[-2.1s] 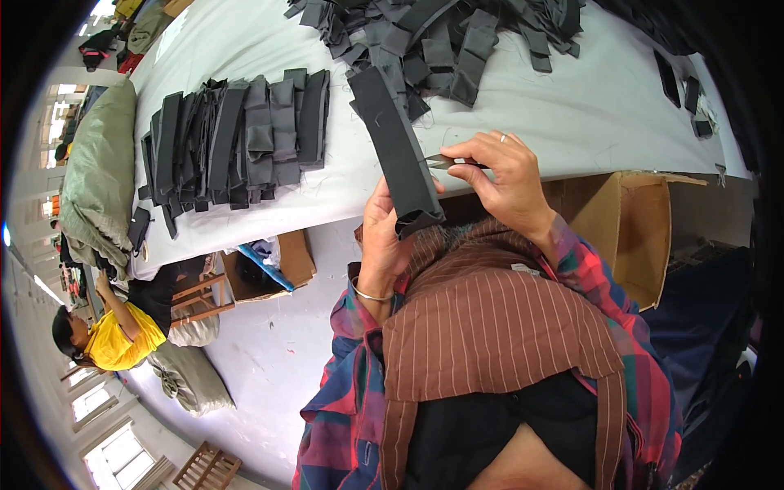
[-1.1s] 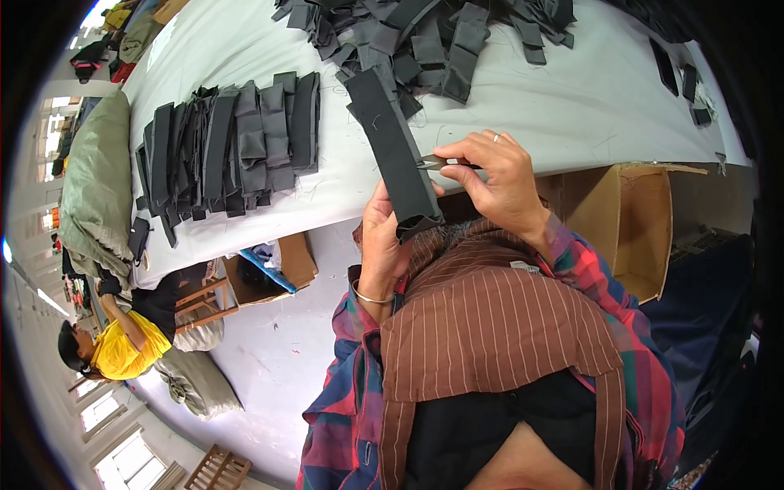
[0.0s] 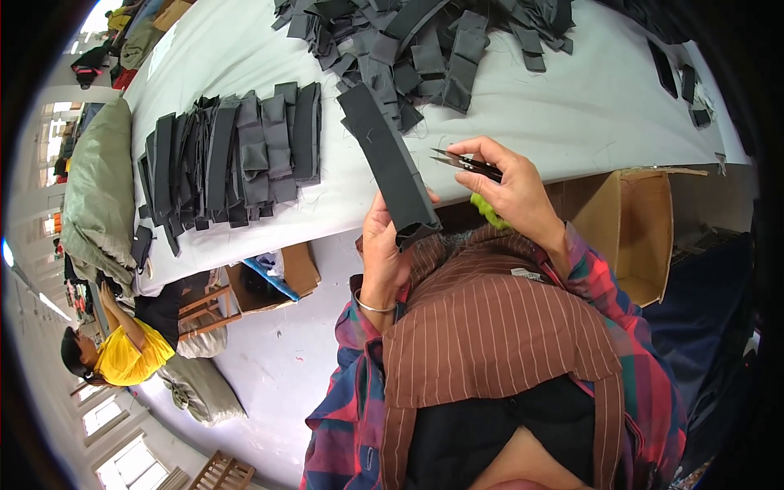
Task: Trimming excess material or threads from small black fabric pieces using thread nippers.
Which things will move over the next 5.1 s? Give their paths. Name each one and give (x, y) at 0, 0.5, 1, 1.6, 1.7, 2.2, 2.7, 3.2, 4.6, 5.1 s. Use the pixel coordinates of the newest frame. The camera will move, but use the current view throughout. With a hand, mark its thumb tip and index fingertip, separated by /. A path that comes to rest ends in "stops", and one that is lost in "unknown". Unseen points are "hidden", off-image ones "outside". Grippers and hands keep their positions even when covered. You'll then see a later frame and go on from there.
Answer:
black sewn fabric strip: (391, 160) (389, 167) (386, 172) (361, 173) (354, 178) (364, 208) (404, 193) (388, 201) (397, 224) (412, 229)
thread nippers with yellow-green ribbon: (468, 163) (457, 175) (444, 186) (429, 177) (423, 208) (460, 244) (467, 213) (479, 231) (481, 250) (478, 257)
left hand: (413, 205)/(415, 184) (414, 210)/(414, 185) (406, 216)/(413, 198) (391, 215)/(393, 189) (374, 207)/(375, 183) (365, 242)/(387, 200) (429, 235)/(438, 209) (414, 225)/(418, 216) (412, 242)/(419, 227) (429, 289)/(435, 228)
right hand: (458, 178)/(456, 154) (451, 186)/(434, 154) (445, 191)/(426, 172) (418, 195)/(408, 170) (405, 238)/(388, 206) (435, 251)/(435, 248) (445, 220)/(447, 215) (466, 243)/(465, 221) (458, 264)/(460, 239) (453, 266)/(453, 259)

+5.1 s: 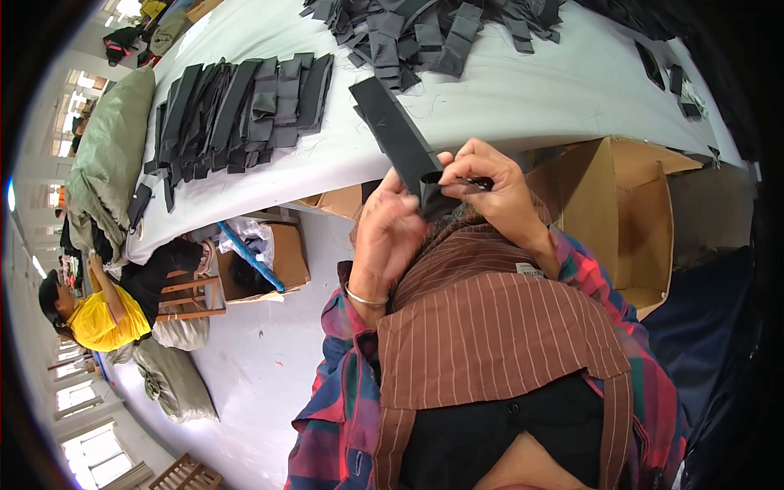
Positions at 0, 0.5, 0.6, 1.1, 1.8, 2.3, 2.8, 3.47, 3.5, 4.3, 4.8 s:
black sewn fabric strip: (403, 146) (388, 172) (385, 173) (412, 203) (395, 187) (405, 183) (407, 178) (419, 182) (419, 182) (417, 136) (397, 134)
thread nippers with yellow-green ribbon: (470, 183) (466, 196) (454, 201) (451, 181) (458, 161) (447, 189) (450, 180) (437, 165) (437, 164) (443, 140) (435, 149)
left hand: (417, 205)/(427, 155) (417, 209)/(408, 166) (417, 204)/(407, 167) (427, 225)/(428, 200) (387, 200)/(389, 190) (398, 197)/(397, 187) (398, 191)/(399, 181) (420, 196)/(417, 184) (419, 195)/(417, 183) (390, 164)/(389, 154) (400, 170)/(392, 166)
right hand: (444, 193)/(444, 182) (441, 213)/(433, 197) (433, 207)/(418, 179) (434, 184)/(426, 174) (444, 169)/(439, 147) (439, 194)/(440, 183) (443, 186)/(443, 174) (433, 170)/(438, 164) (434, 169)/(438, 163) (433, 142)/(433, 135) (434, 157)/(429, 139)

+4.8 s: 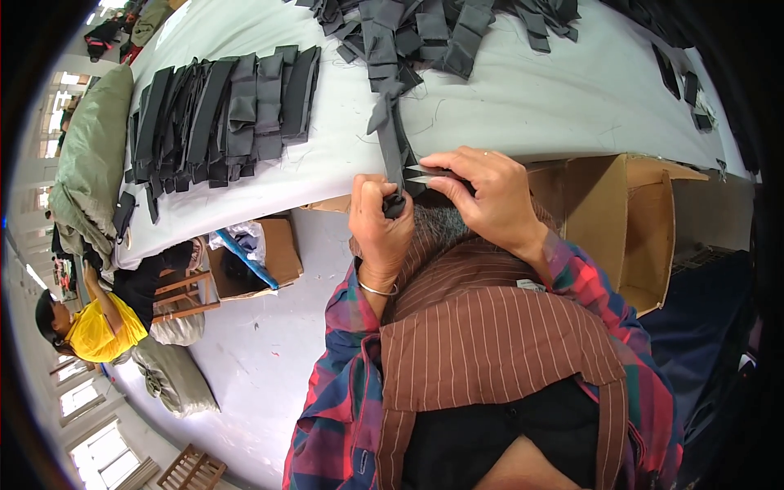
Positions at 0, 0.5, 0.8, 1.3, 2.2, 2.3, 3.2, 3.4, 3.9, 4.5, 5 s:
black sewn fabric strip: (394, 149) (394, 152) (398, 153) (388, 159) (369, 156) (370, 154) (374, 159) (388, 155) (380, 158) (411, 170) (407, 172)
thread nippers with yellow-green ribbon: (439, 174) (437, 184) (437, 183) (459, 169) (384, 193) (386, 193) (401, 189) (391, 187) (423, 165) (431, 216) (446, 164)
left hand: (398, 189)/(389, 189) (402, 198)/(390, 195) (408, 201)/(394, 198) (389, 196)/(380, 213) (371, 196)/(355, 201) (373, 198)/(355, 201) (375, 213)/(368, 219) (386, 218)/(379, 221) (374, 196)/(358, 187) (394, 178)/(390, 157) (420, 188)/(412, 167)
right hand: (437, 183)/(433, 162) (434, 191)/(430, 172) (428, 189)/(429, 175) (445, 167)/(446, 158) (379, 199)/(377, 187) (380, 194)/(381, 188) (397, 196)/(401, 186) (387, 193)/(398, 186) (410, 185)/(410, 152) (424, 221)/(421, 209) (430, 177)/(429, 165)

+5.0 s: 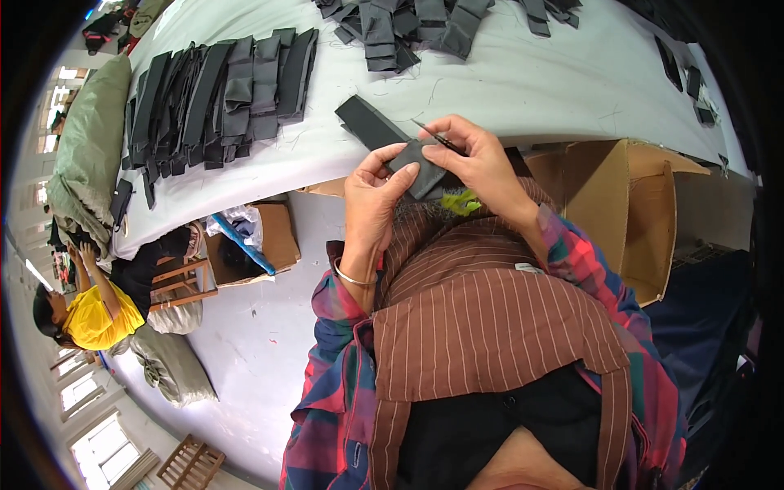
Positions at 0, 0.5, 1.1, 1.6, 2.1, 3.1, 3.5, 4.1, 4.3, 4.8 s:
black sewn fabric strip: (402, 149) (395, 146) (405, 145) (397, 148) (384, 125) (370, 162) (357, 144) (351, 147) (353, 148) (361, 148)
thread nippers with yellow-green ribbon: (441, 141) (468, 161) (454, 113) (473, 115) (450, 162) (446, 179) (449, 159) (442, 153) (441, 153) (464, 139)
left hand: (415, 166)/(407, 145) (399, 157)/(396, 140) (395, 144)/(406, 167) (385, 148)/(396, 168) (416, 180)/(404, 130) (346, 145)/(351, 137) (358, 150)/(319, 121) (380, 160)/(286, 126) (383, 163)/(288, 128) (392, 165)/(298, 129)
right hand: (425, 154)/(424, 142) (464, 171)/(465, 157) (436, 137)/(433, 146) (454, 122)/(453, 106) (434, 179)/(424, 133) (437, 191)/(422, 170) (442, 167)/(436, 150) (443, 160)/(442, 147) (443, 161)/(445, 150) (445, 150)/(437, 135)

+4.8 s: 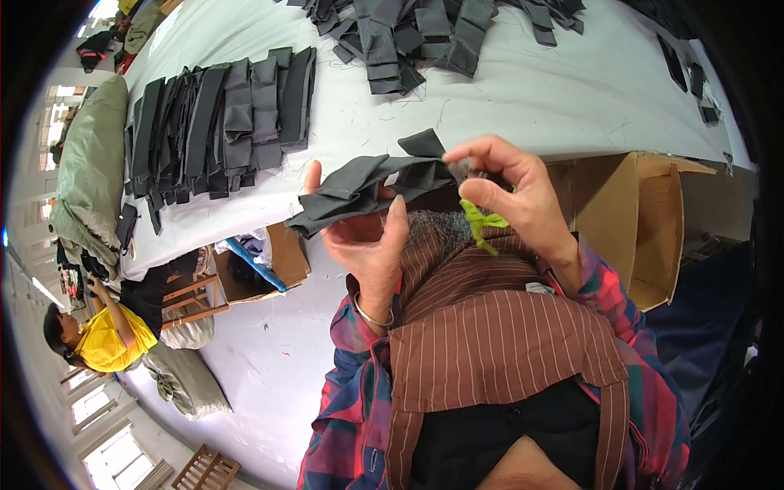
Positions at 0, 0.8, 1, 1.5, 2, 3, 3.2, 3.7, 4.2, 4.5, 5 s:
black sewn fabric strip: (371, 184) (387, 184) (386, 189) (388, 185) (373, 177) (379, 176) (378, 179) (377, 181) (375, 182) (377, 183) (369, 209)
thread nippers with yellow-green ribbon: (478, 175) (455, 187) (459, 195) (437, 163) (469, 147) (462, 178) (461, 179) (459, 181) (423, 180) (422, 180) (463, 165)
left hand: (404, 200)/(305, 165) (430, 205)/(343, 153) (409, 196)/(335, 154) (412, 192)/(341, 145) (404, 199)/(310, 152) (418, 201)/(319, 152) (420, 202)/(320, 153) (418, 205)/(318, 158) (415, 207)/(315, 159) (421, 209)/(324, 158) (347, 182)/(322, 151)
right hand: (459, 189)/(450, 171) (447, 195)/(446, 189) (449, 205)/(453, 194) (430, 170)/(439, 166) (453, 161)/(456, 141) (458, 180)/(465, 173) (455, 185)/(462, 177) (455, 184)/(463, 181) (433, 191)/(425, 172) (428, 187)/(430, 178) (461, 174)/(456, 157)

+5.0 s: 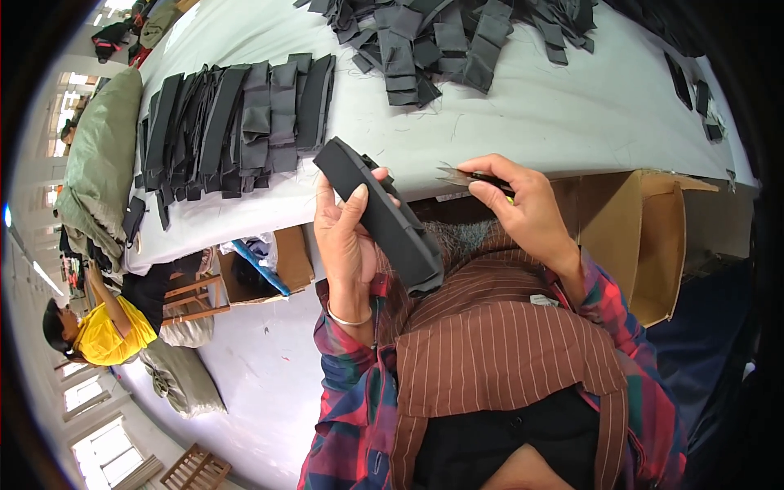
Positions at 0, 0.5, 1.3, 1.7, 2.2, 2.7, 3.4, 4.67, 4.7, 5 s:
black sewn fabric strip: (382, 217) (426, 228) (422, 238) (420, 244) (427, 259) (445, 269) (422, 269) (432, 258) (428, 251) (420, 242)
thread nippers with yellow-green ribbon: (475, 179) (431, 189) (451, 186) (456, 190) (420, 178) (464, 217) (456, 297) (451, 183) (456, 190) (446, 232)
left hand: (363, 190)/(339, 158) (411, 208)/(372, 162) unknown
right hand: (473, 187)/(468, 170) (434, 194)/(428, 178) (459, 191)/(452, 177) (458, 194)/(454, 181) (430, 182)/(427, 170) (455, 230)/(446, 212) (454, 279)/(438, 278) (434, 200)/(438, 181) (441, 208)/(444, 185) (441, 240)/(441, 227)

